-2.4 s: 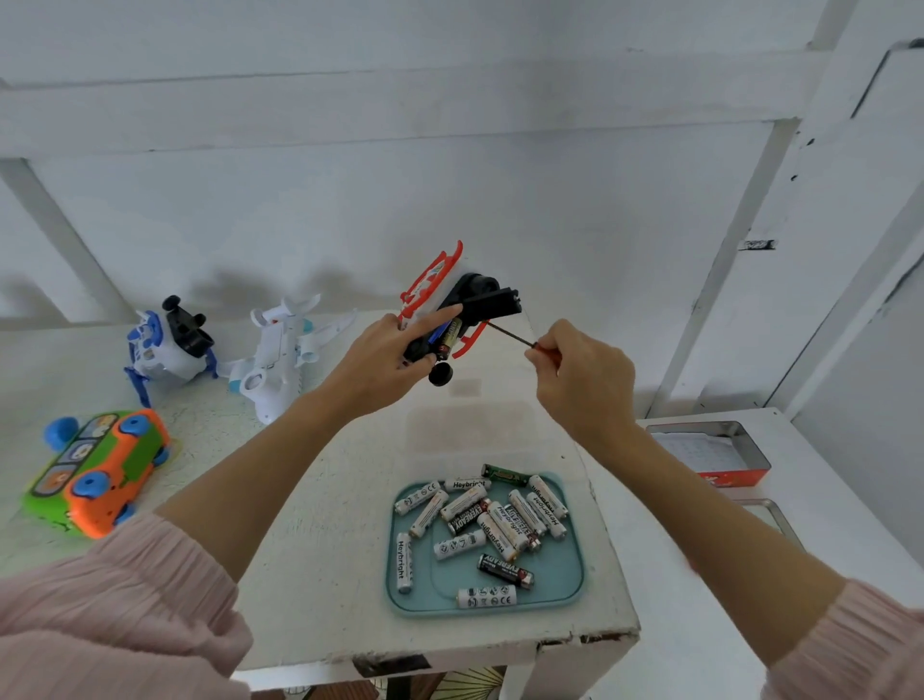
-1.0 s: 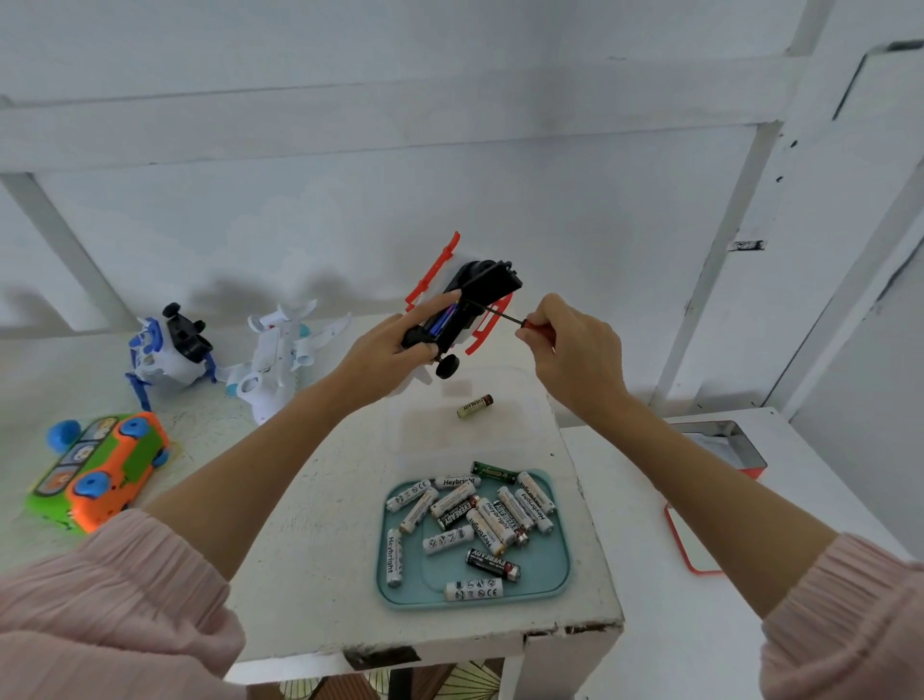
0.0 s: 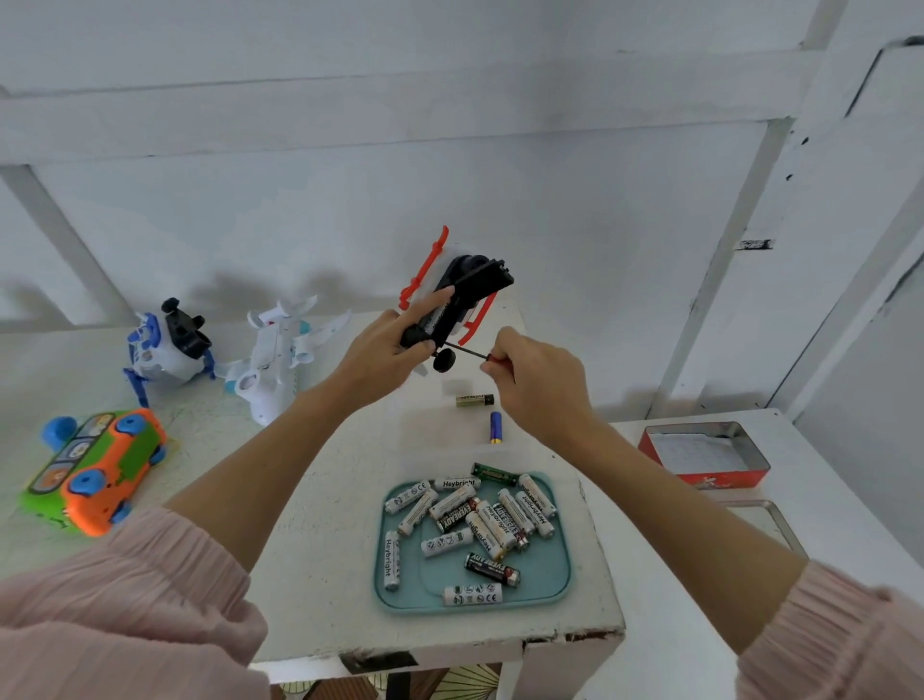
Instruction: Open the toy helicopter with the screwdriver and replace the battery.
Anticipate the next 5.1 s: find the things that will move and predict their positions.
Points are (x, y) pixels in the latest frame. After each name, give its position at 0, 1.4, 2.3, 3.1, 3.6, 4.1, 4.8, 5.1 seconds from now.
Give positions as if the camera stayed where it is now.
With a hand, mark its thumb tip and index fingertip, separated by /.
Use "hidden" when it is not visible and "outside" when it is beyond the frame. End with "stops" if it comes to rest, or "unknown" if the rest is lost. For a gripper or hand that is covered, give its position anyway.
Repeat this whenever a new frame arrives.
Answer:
red and white toy helicopter: (452, 300) (450, 308) (463, 329) (246, 360) (229, 380) (229, 382) (215, 383) (195, 387)
red-handled screwdriver: (491, 359) (510, 318) (541, 368) (315, 509) (291, 549) stops
white AA battery: (391, 560) (391, 560) (391, 560) (391, 560) (391, 560) (391, 560) (306, 417) (231, 400)
left hand: (428, 334)/(446, 284) (421, 345)/(451, 295) (439, 360)/(478, 323) (245, 416)/(228, 352) (232, 438)/(212, 375) (229, 439)/(210, 376) (228, 440)/(196, 379) (210, 442)/(177, 379)
right hand: (489, 357)/(504, 364) (504, 311)/(516, 316) (541, 361)/(555, 365) (337, 503)/(324, 500) (320, 535)/(297, 529) (406, 568)/(378, 554) (307, 421)/(296, 408) (249, 394)/(236, 384)

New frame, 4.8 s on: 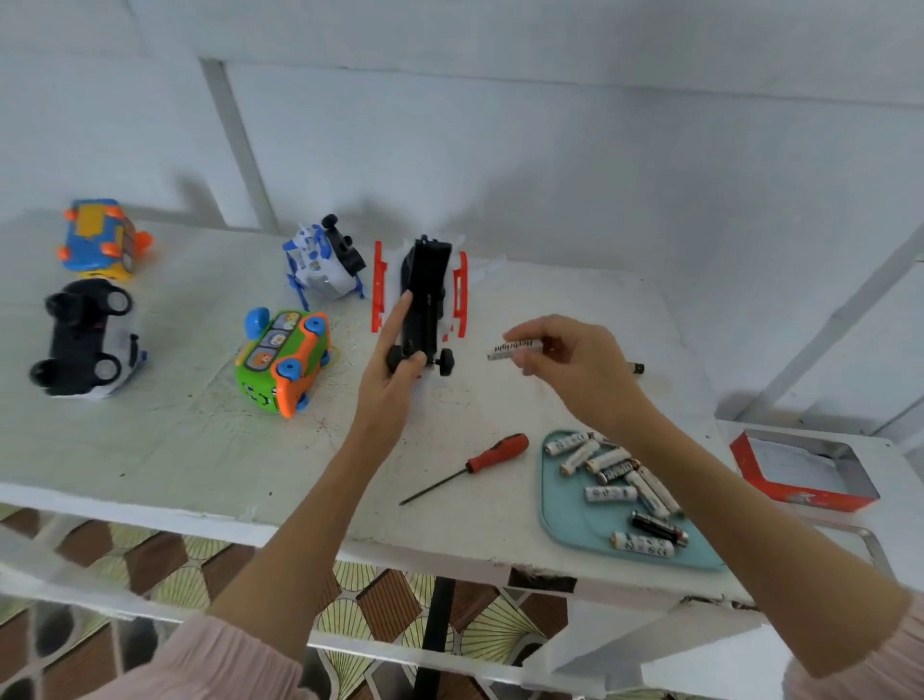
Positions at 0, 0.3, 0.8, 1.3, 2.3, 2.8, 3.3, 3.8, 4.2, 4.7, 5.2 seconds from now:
red and white toy helicopter: (422, 300) (409, 301) (403, 298) (409, 297) (419, 295) (425, 294) (413, 298) (409, 302) (404, 301) (417, 300) (424, 301)
white AA battery: (515, 348) (442, 319) (415, 319) (412, 323) (418, 325) (415, 323) (412, 322) (408, 323) (405, 324) (414, 327) hidden
white AA battery: (566, 443) (566, 443) (566, 443) (566, 443) (566, 443) (566, 443) (566, 443) (559, 441) (555, 403) (434, 321) (432, 330)
left hand: (419, 356)/(411, 293) (411, 355)/(397, 290) (413, 355)/(398, 293) (417, 355)/(405, 292) (420, 354)/(412, 292) (424, 356)/(417, 292) (415, 353)/(404, 290) (405, 352)/(396, 292) (405, 355)/(389, 295) (423, 358)/(409, 294) (428, 359)/(412, 296)
right hand: (515, 352)/(504, 338) (459, 317)/(446, 305) (416, 313)/(420, 311) (413, 317)/(417, 326) (414, 323)/(426, 331) (434, 322)/(443, 323) (479, 366)/(466, 353) (550, 439)/(525, 433) (530, 394)/(512, 392) (451, 326)/(450, 321) (436, 341)/(428, 337)

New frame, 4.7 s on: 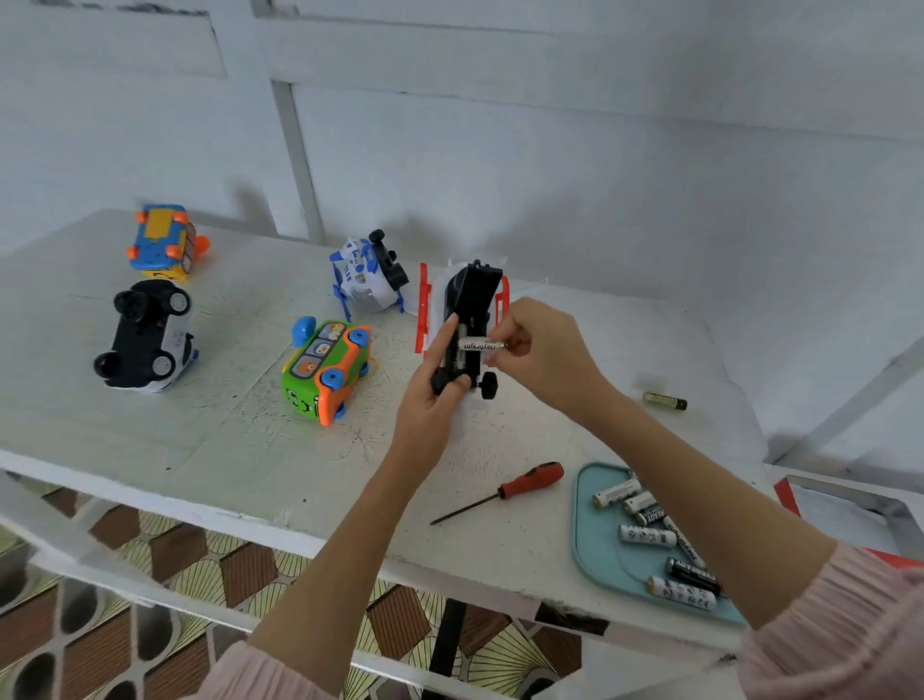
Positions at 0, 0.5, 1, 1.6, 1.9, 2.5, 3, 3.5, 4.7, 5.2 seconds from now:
red and white toy helicopter: (465, 322) (471, 323) (479, 325) (478, 324) (483, 327) (472, 328) (462, 325) (457, 320) (451, 323) (447, 321)
white AA battery: (481, 343) (478, 352) (480, 354) (479, 353) (486, 352) (479, 352) (468, 349) (450, 350) (442, 343) hidden
white AA battery: (616, 492) (616, 492) (616, 492) (616, 492) (616, 492) (618, 498) (495, 337) (461, 347) (455, 342) hidden
left hand: (466, 379)/(458, 315) (471, 381)/(460, 318) (473, 385)/(470, 324) (469, 384)/(464, 319) (473, 384)/(471, 321) (463, 380)/(464, 320) (461, 381)/(454, 319) (453, 380)/(447, 316) (456, 377)/(448, 317) (463, 374)/(436, 316)
right hand: (496, 350)/(497, 345) (481, 363)/(473, 359) (477, 367)/(466, 360) (487, 359)/(465, 346) (575, 439)/(557, 432) (604, 497)/(585, 493) (495, 325)/(502, 311) (460, 320)/(466, 314) (476, 268)/(465, 253) (469, 351)/(465, 333)

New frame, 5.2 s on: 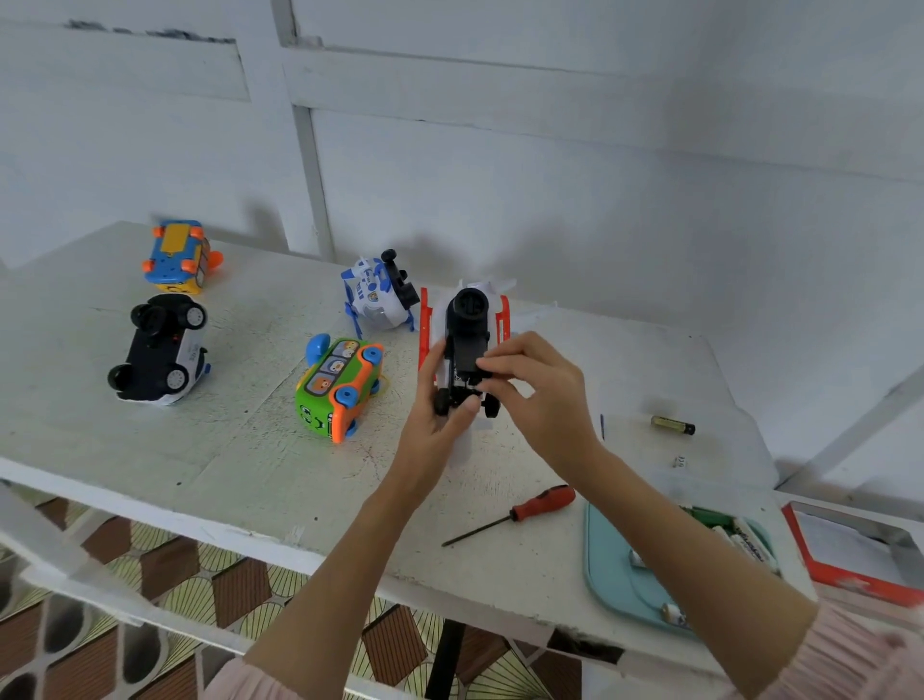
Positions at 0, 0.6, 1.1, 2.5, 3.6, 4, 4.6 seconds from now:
red-handled screwdriver: (514, 515) (514, 515) (514, 515) (550, 421) (518, 377) (508, 370) (498, 367)
left hand: (480, 396)/(453, 337) (468, 393)/(459, 341) (485, 394)/(451, 339) (487, 399)/(441, 338) (491, 403)/(448, 340) (483, 397)/(440, 332) (472, 396)/(429, 337)
right hand: (486, 373)/(483, 355) (491, 396)/(489, 385) (508, 405)/(490, 384) (557, 428)/(549, 414) (522, 374)/(520, 366) (511, 358)/(519, 346) (486, 331)/(517, 323)

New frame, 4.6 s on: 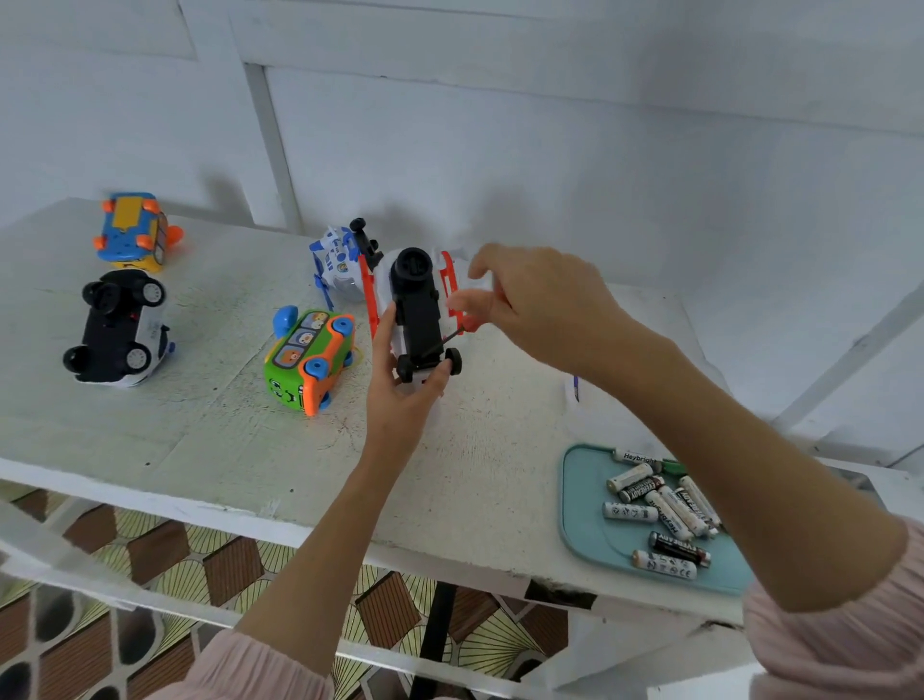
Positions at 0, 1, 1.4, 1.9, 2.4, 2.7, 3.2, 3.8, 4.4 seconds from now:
red-handled screwdriver: (462, 325) (451, 309) (468, 316) (462, 314) (461, 318) (465, 314) (493, 337) (508, 457) (513, 480)
right hand: (448, 288)/(482, 281) (433, 271)/(468, 262) (448, 261)/(480, 267) (444, 303)/(462, 293) (448, 287)/(476, 282) (454, 288)/(477, 282) (492, 331)/(503, 325) (521, 448)/(508, 448) (522, 466)/(507, 464)

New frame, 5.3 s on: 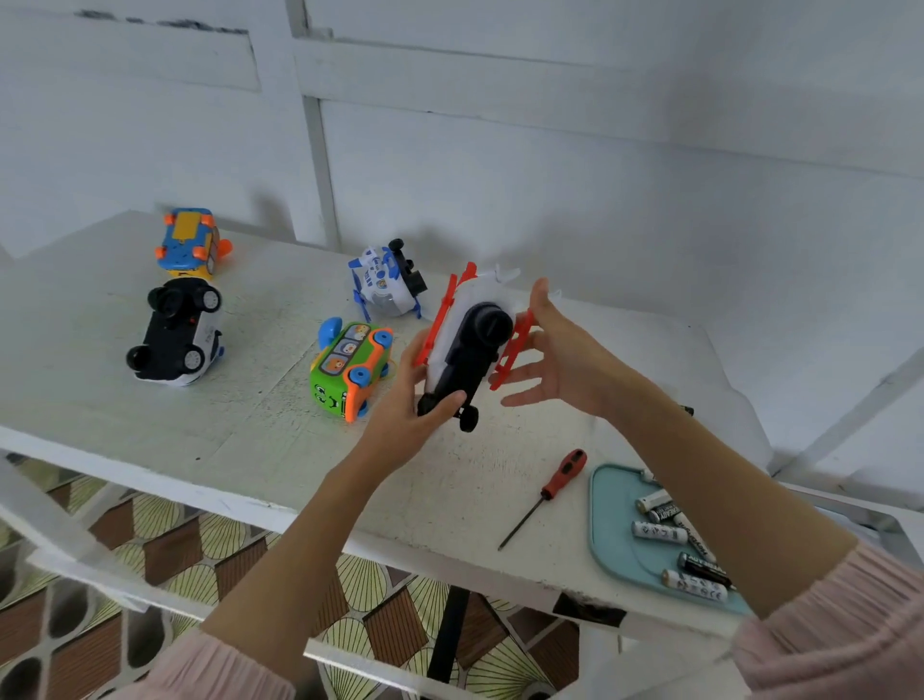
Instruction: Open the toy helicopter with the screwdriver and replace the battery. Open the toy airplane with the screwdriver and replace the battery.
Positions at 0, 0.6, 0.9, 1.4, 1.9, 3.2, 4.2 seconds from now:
red and white toy helicopter: (471, 343) (479, 370) (470, 377) (442, 408) (436, 414) stops
white toy airplane: hidden (483, 305) (483, 305) (483, 305) (483, 305) (483, 305) (543, 202)
left hand: (462, 391)/(432, 331) (455, 408)/(445, 337) (468, 437)/(443, 339) (434, 460)/(429, 367) (425, 468)/(426, 371) (441, 322)/(446, 313) (533, 245)/(521, 184)
right hand: (528, 284)/(494, 332) (502, 338)/(502, 358) (492, 365)/(502, 376) (450, 415)/(461, 380) (443, 421)/(458, 382) (509, 306)/(516, 299) (577, 223)/(584, 210)

